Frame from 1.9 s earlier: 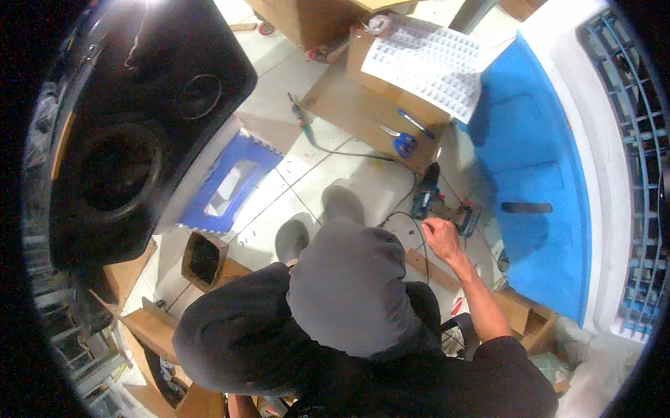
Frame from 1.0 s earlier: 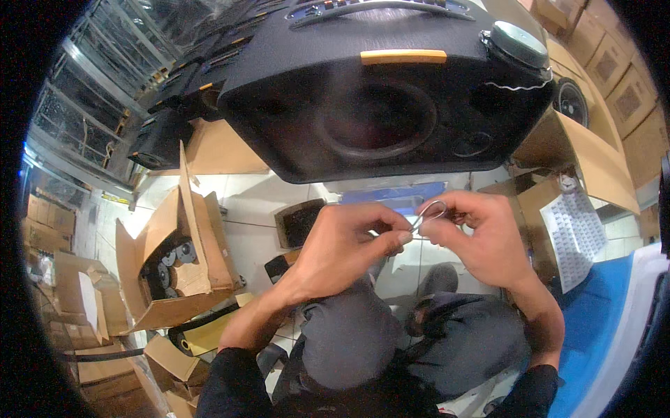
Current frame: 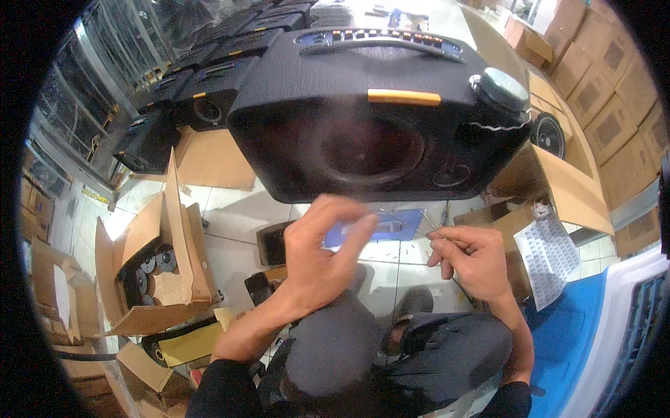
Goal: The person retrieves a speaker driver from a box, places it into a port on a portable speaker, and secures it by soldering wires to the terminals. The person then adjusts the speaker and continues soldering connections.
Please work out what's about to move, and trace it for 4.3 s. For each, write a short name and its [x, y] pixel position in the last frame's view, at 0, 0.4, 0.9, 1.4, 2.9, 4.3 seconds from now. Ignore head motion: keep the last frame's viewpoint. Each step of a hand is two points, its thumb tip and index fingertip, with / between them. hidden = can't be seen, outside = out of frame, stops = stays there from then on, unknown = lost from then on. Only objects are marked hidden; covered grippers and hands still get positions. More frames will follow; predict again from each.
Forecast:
silver solder wire: [428, 223] [414, 241] [401, 241] [400, 230] [338, 244] [518, 37]
teal and grey soldering iron: [444, 222] [444, 222] [444, 222] [444, 222] [443, 231] [590, 167]
left hand: [373, 225]/[373, 216] [403, 240]/[406, 239] [382, 221]/[390, 224] [398, 228]/[403, 232] [344, 230]/[353, 246] [523, 41]/[521, 53]
right hand: [433, 248]/[426, 245] [420, 259]/[425, 253] [411, 262]/[416, 256] [406, 257]/[414, 248] [430, 249]/[436, 239] [617, 196]/[603, 186]

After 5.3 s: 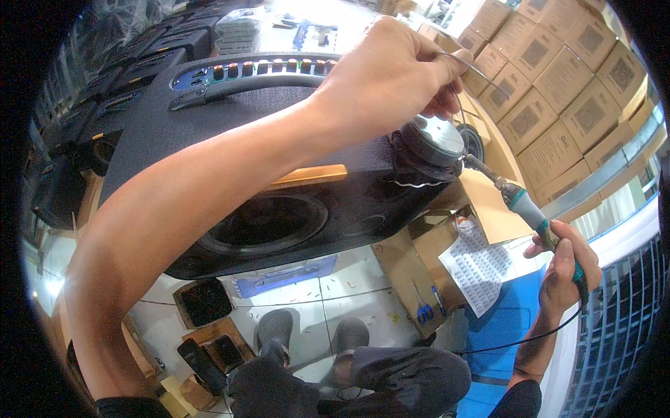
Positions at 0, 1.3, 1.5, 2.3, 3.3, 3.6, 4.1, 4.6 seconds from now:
left hand: [460, 65]/[452, 91] [465, 78]/[457, 100] [475, 82]/[458, 99] [463, 80]/[452, 101] [470, 82]/[450, 105] [459, 82]/[449, 105] [454, 78]/[450, 96] [460, 74]/[450, 98]
right hand: [561, 244]/[550, 222] [558, 240]/[551, 219] [558, 240]/[551, 219] [556, 243]/[549, 222] [543, 250]/[545, 226] [540, 250]/[543, 226] stops

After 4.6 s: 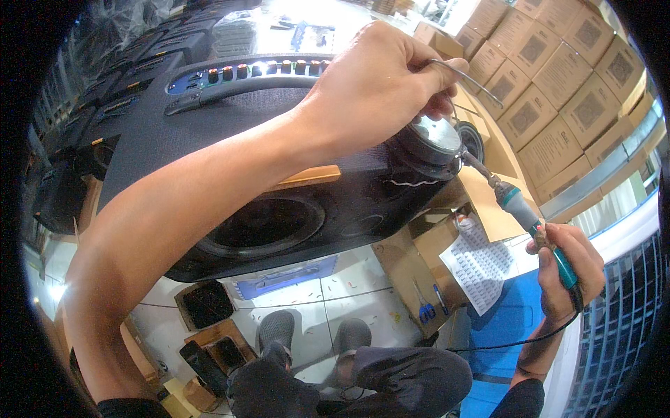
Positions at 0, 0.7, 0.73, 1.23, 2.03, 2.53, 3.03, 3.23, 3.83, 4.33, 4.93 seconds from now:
silver solder wire: [448, 66] [448, 69] [447, 66] [448, 66] [453, 68] [452, 67] [452, 68] [452, 67] [452, 67] [441, 56] [401, 43]
teal and grey soldering iron: [521, 211] [521, 215] [521, 211] [521, 212] [530, 198] [530, 196] [527, 199] [526, 199] [528, 197] [537, 194] [519, 234]
left hand: [455, 71]/[446, 95] [454, 72]/[444, 96] [453, 70]/[444, 94] [451, 72]/[447, 91] [465, 76]/[453, 92] [465, 76]/[458, 91] [461, 76]/[455, 89] [461, 76]/[456, 88] [465, 75]/[456, 88] [449, 54]/[445, 77] [404, 36]/[405, 50]
right hand: [537, 250]/[547, 225] [535, 258]/[542, 230] [535, 257]/[541, 230] [534, 258]/[536, 234] [556, 247]/[551, 215] [556, 245]/[550, 215] [548, 244]/[543, 222] [550, 245]/[545, 224] [553, 242]/[547, 219] [559, 236]/[557, 212] [538, 273]/[533, 247]

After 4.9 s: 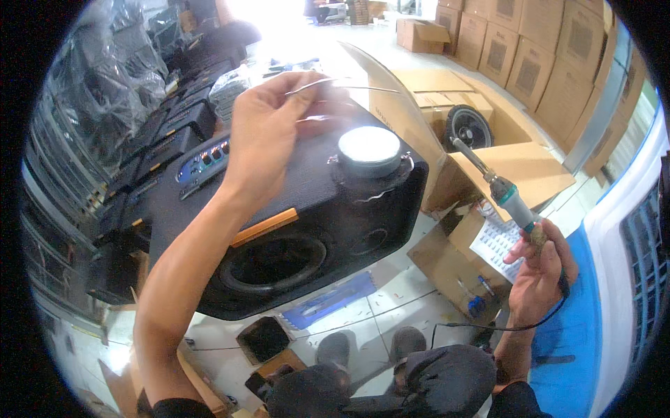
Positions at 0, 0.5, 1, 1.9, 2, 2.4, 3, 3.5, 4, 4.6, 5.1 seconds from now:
silver solder wire: [319, 83] [293, 86] [229, 170] [225, 119] [225, 114] [225, 171] hidden hidden [324, 116] [255, 109] [266, 122]
teal and grey soldering iron: [517, 209] [515, 239] [505, 237] [496, 243] [506, 227] [449, 92] [535, 117] [537, 163] [550, 196] [486, 196] [477, 186]
left hand: [314, 77]/[330, 84] [260, 88]/[276, 90] [214, 103]/[245, 145] [227, 84]/[240, 135] [234, 88]/[249, 127] [232, 119]/[251, 141] [379, 180]/[360, 147] [405, 166]/[345, 137] [350, 90]/[344, 94] [245, 91]/[276, 104] [266, 112]/[289, 134]
right hand: [548, 245]/[538, 217] [544, 271]/[529, 248] [536, 272]/[519, 250] [540, 284]/[514, 256] [551, 295]/[516, 258] [441, 132]/[444, 123] [568, 173]/[537, 159] [570, 239]/[540, 211] [607, 240]/[580, 202] [572, 216]/[528, 193] [556, 205]/[518, 184]

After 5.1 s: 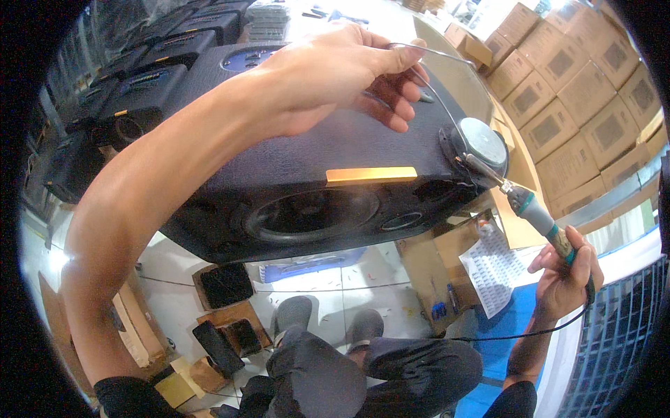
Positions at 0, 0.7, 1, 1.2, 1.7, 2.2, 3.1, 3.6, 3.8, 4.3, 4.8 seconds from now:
silver solder wire: [411, 61] [411, 69] [411, 70] [412, 71] [414, 74] [416, 77] [417, 77] [416, 76] [415, 75] [416, 75] [399, 55]
left hand: [426, 53]/[424, 87] [426, 64]/[422, 92] [429, 65]/[423, 96] [430, 65]/[424, 96] [432, 73]/[426, 99] [433, 78]/[426, 100] [435, 80]/[429, 99] [433, 76]/[428, 97] [433, 76]/[426, 98] [431, 76]/[426, 97] [411, 46]/[409, 75]
right hand: [588, 254]/[564, 228] [587, 244]/[561, 221] [589, 239]/[561, 218] [590, 234]/[561, 215] [592, 231]/[561, 214] [590, 233]/[562, 215] [591, 233]/[561, 216] [591, 234]/[561, 216] [592, 234]/[561, 215] [592, 234]/[561, 215] [600, 241]/[569, 217]

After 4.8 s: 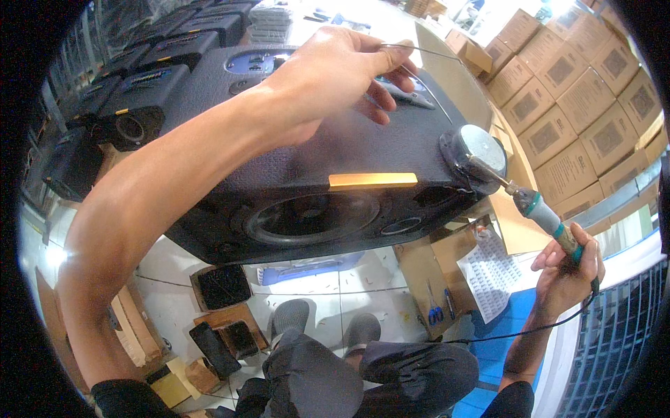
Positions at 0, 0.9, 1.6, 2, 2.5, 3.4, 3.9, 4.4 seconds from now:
silver solder wire: [402, 61] [325, 75] [292, 54] [312, 61] [334, 80] [303, 104] [278, 102] [283, 116]
teal and grey soldering iron: [544, 216] [501, 309] [453, 322] [388, 282] [374, 264] [386, 291] stops
small speaker driver with silver magnet: [476, 156] [476, 156] [476, 156] [476, 156] [476, 156] [466, 146] [477, 156] [456, 224]
left hand: [414, 52]/[412, 80] [349, 32]/[327, 61] [312, 19]/[297, 36] [333, 24]/[315, 39] [351, 55]/[351, 57] [283, 85]/[279, 76] [287, 89]/[267, 80] [416, 276]/[414, 266]
right hand: [598, 245]/[567, 222] [517, 332]/[504, 319] [460, 341]/[453, 333] [383, 306]/[384, 296] [368, 283]/[366, 273] [477, 160]/[464, 99] [486, 182]/[486, 129] [444, 235]/[472, 223]

